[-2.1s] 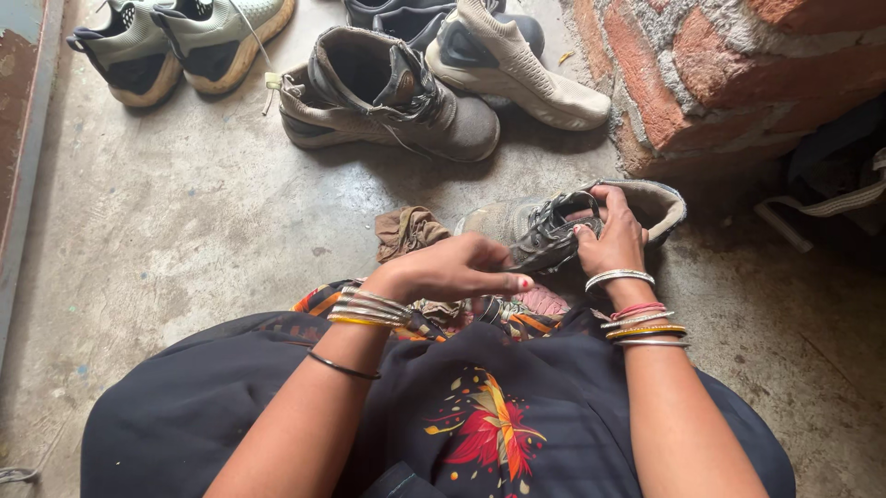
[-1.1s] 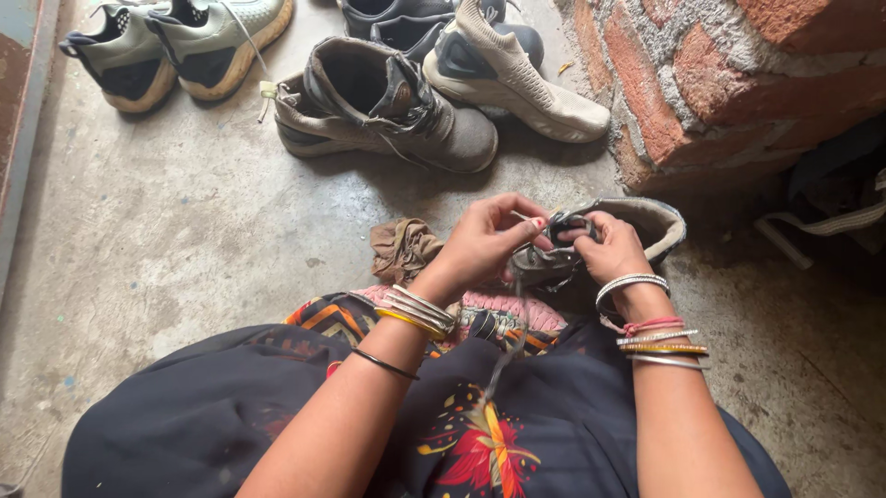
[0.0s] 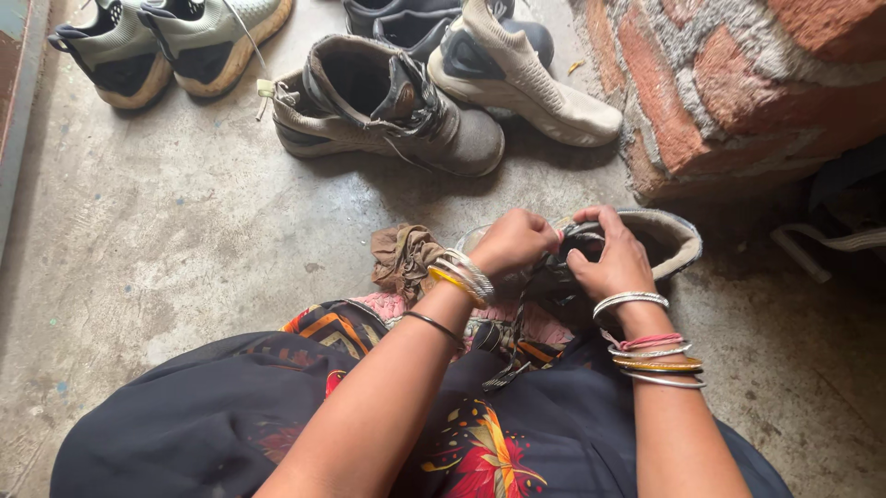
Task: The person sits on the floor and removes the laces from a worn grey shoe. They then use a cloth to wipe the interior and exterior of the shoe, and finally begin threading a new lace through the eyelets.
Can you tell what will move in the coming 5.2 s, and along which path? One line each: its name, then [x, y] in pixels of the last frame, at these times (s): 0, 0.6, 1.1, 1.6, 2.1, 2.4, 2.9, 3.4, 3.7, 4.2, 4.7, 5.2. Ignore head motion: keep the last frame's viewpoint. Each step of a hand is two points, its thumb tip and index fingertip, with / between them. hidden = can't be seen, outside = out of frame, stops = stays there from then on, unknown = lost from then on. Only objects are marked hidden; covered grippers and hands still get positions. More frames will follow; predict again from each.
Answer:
dark grey shoelace: [548, 255] [541, 241] [519, 231] [541, 230] [524, 214] [526, 216] [531, 229] [478, 211] [529, 235] [577, 226] [563, 232] [562, 237]
left hand: [560, 236]/[552, 248] [325, 131]/[359, 152] [499, 173]/[494, 194] [526, 198]/[523, 192] [550, 254]/[544, 252] [543, 246]/[548, 255] [526, 231]/[529, 250] [349, 128]/[378, 141] [439, 181]/[436, 177] [564, 130]/[572, 78] [541, 246]/[530, 246] [541, 247]/[532, 245]
right hand: [573, 253]/[581, 221] [573, 248]/[587, 216] [548, 256]/[563, 205] [556, 249]/[562, 245] [558, 250]/[567, 243] [555, 254]/[563, 248] [553, 249]/[563, 241] [559, 247]/[568, 239] [564, 243]/[566, 229] [619, 225]/[623, 219] [618, 225]/[624, 215] [600, 232]/[610, 216]

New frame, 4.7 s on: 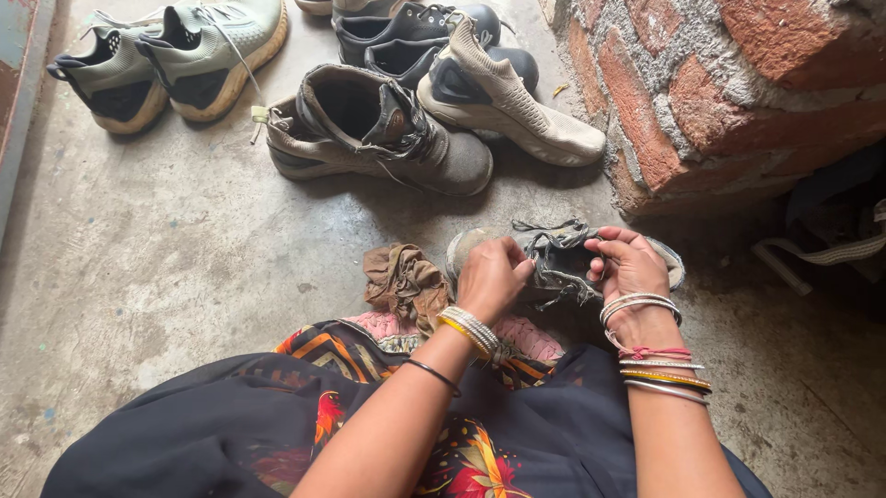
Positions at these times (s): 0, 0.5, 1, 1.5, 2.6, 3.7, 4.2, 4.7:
dark grey shoelace: [548, 250] [547, 255] [543, 261] [527, 257] [502, 281] [538, 252] [542, 244] [539, 260]
left hand: [527, 264]/[516, 264] [528, 265]/[518, 262] [517, 263]/[513, 268] [498, 223]/[493, 238] [446, 279]/[451, 281] [516, 221]/[518, 205] [549, 236]/[538, 241] [516, 222]/[529, 244]
right hand: [601, 243]/[607, 233] [584, 250]/[594, 234] [579, 246]/[588, 235] [538, 297]/[555, 217] [544, 271]/[572, 218] [603, 240]/[604, 228] [564, 252]/[585, 209] [574, 249]/[576, 213]

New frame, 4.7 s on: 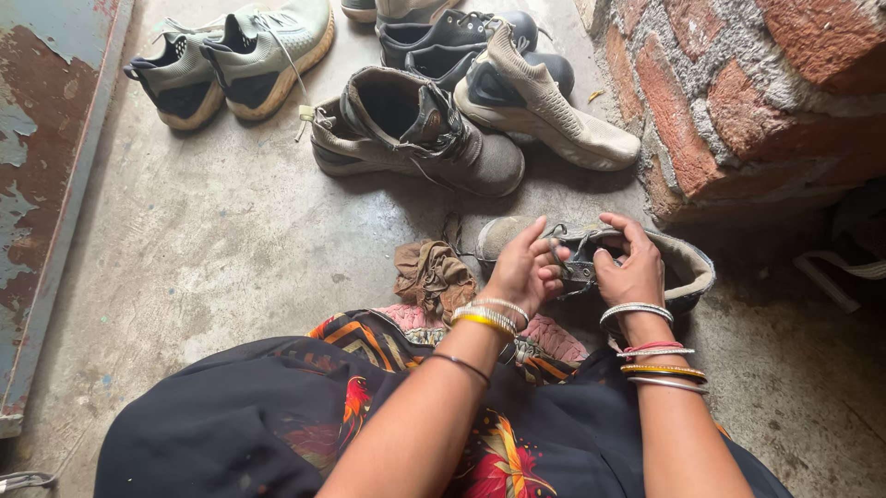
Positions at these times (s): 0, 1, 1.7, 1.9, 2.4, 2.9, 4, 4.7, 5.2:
worn grey shoe: [595, 263] [599, 268] [612, 250] [620, 253] [626, 252] [631, 253] [614, 271] [614, 279] [616, 278]
dark grey shoelace: [565, 263] [563, 273] [546, 270] [533, 266] [545, 277] [535, 280] [586, 264] [609, 258] [603, 260]
left hand: [543, 224]/[555, 246] [528, 243]/[553, 268] [487, 247]/[502, 281] [466, 239]/[514, 260] [447, 248]/[513, 270] [454, 259]/[505, 291] [558, 268]/[557, 257] [564, 259]/[557, 251] [558, 272]/[553, 271]
right hand: [601, 253]/[604, 217] [608, 247]/[615, 225] [637, 236]/[650, 222] [645, 238]/[657, 224] [647, 237]/[660, 226] [656, 236]/[669, 229] [596, 254]/[607, 246] [671, 221]/[670, 227] [645, 212]/[670, 193]

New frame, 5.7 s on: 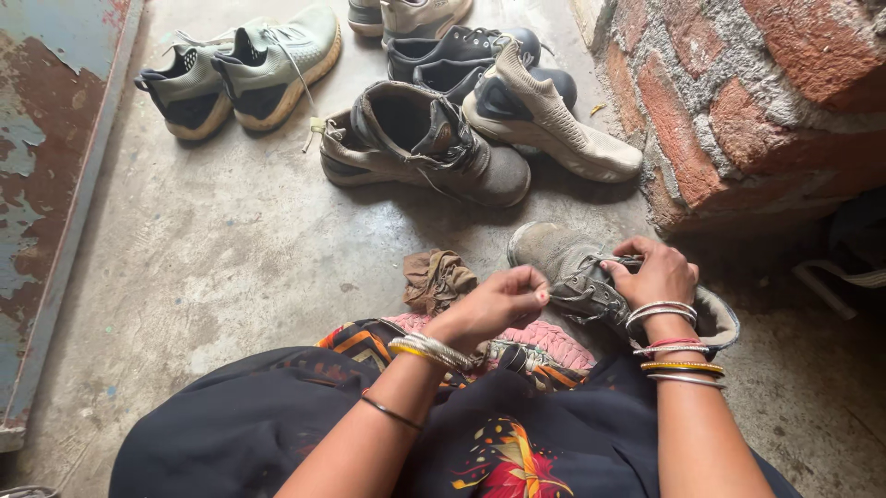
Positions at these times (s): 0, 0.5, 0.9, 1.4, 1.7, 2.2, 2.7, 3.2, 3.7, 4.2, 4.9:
worn grey shoe: [616, 288] [614, 290] [623, 272] [626, 272] [615, 269] [616, 274] [619, 284] [614, 277] [613, 285] [610, 282] [592, 294]
dark grey shoelace: [579, 285] [579, 301] [590, 267] [549, 246] [547, 248] [606, 258] [650, 268] [598, 252] [664, 251] [614, 262] [651, 292]
left hand: [547, 298]/[545, 301] [567, 350]/[561, 350] [516, 248]/[515, 256] [585, 276]/[594, 252] [622, 259]/[597, 256] [593, 274]/[578, 274] [587, 281]/[574, 281] [591, 277]/[580, 277] [573, 279]/[559, 276] [576, 284]/[565, 279] [528, 299]/[518, 298]
right hand: [603, 264]/[617, 256] [608, 262]/[617, 257] [642, 254]/[657, 243] [638, 266]/[641, 253] [623, 262]/[625, 259] [638, 244]/[642, 240] [727, 229]/[749, 209] [598, 278]/[600, 268] [784, 247]/[778, 243] [640, 251]/[647, 234] outside

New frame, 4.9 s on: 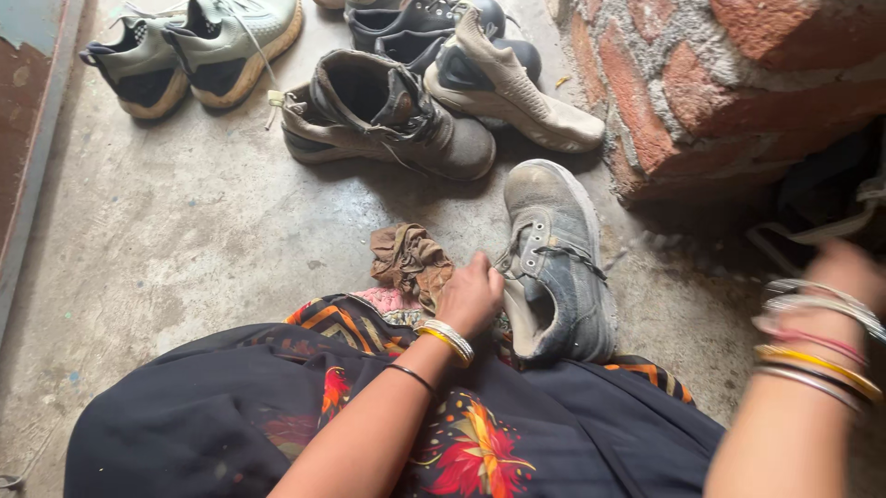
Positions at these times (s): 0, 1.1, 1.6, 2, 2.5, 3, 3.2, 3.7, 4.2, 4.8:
worn grey shoe: [556, 263] [583, 258] [594, 251] [593, 249] [592, 255] [590, 255] [588, 253] [590, 252] [594, 252] [585, 256]
dark grey shoelace: [609, 256] [599, 234] [585, 238] [590, 235] [571, 248] [571, 248] [570, 247] [541, 239] [615, 240] [587, 250]
left hand: [495, 270]/[486, 270] [562, 257]/[547, 244] [568, 244]/[554, 250] [565, 236]/[559, 245] [556, 245]/[552, 249] [557, 244]/[555, 252] [562, 241]/[561, 248] [472, 240]/[470, 242] [586, 247]/[579, 234] [546, 282]/[547, 290]
right hand: [836, 213]/[854, 221] [631, 205]/[623, 216] [596, 246]/[603, 246] [613, 232]/[618, 230] [576, 252]/[579, 253] [579, 251]/[573, 259] [589, 246]/[583, 250] [642, 228]/[628, 218] [631, 242]/[625, 243] [624, 239]/[631, 234]

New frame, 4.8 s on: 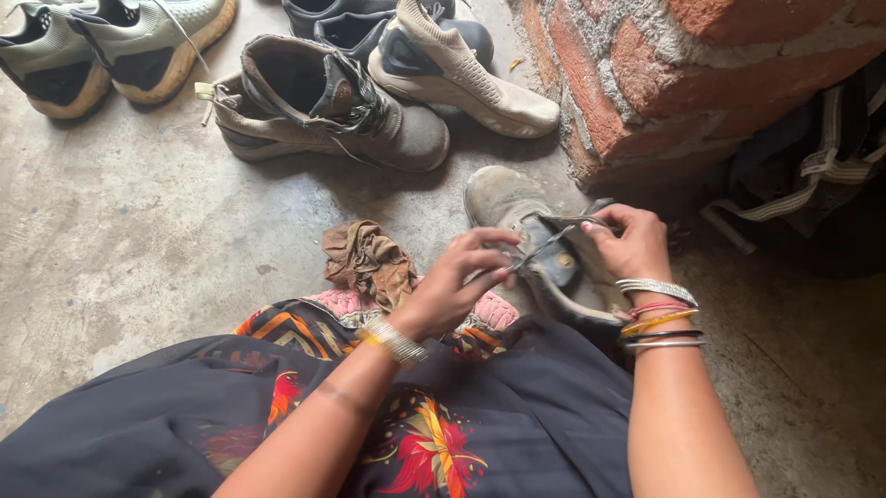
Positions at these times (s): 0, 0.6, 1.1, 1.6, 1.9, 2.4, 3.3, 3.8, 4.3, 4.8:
worn grey shoe: [550, 246] [536, 237] [519, 237] [524, 231] [523, 239] [520, 234] [524, 247] [521, 239] stops
dark grey shoelace: [543, 245] [554, 218] [376, 218] [444, 217] [528, 229] [437, 257] [468, 233] [465, 224] [429, 255] [433, 250]
left hand: [507, 277]/[509, 285] [539, 227]/[530, 226] [243, 222]/[259, 228] [520, 216]/[512, 198] [516, 228]/[505, 230] [367, 218]/[361, 208] [506, 236]/[504, 220] [510, 252]/[504, 241] [353, 302]/[352, 288] [346, 266]/[337, 230]
right hand: [588, 227]/[595, 222] [552, 217]/[558, 210] [555, 214]/[561, 207] [550, 215]/[560, 209] [561, 210]/[569, 206] [555, 211]/[561, 200] [567, 207]/[573, 206] [516, 266]/[531, 242] [523, 261]/[538, 249] [522, 255]/[537, 233]

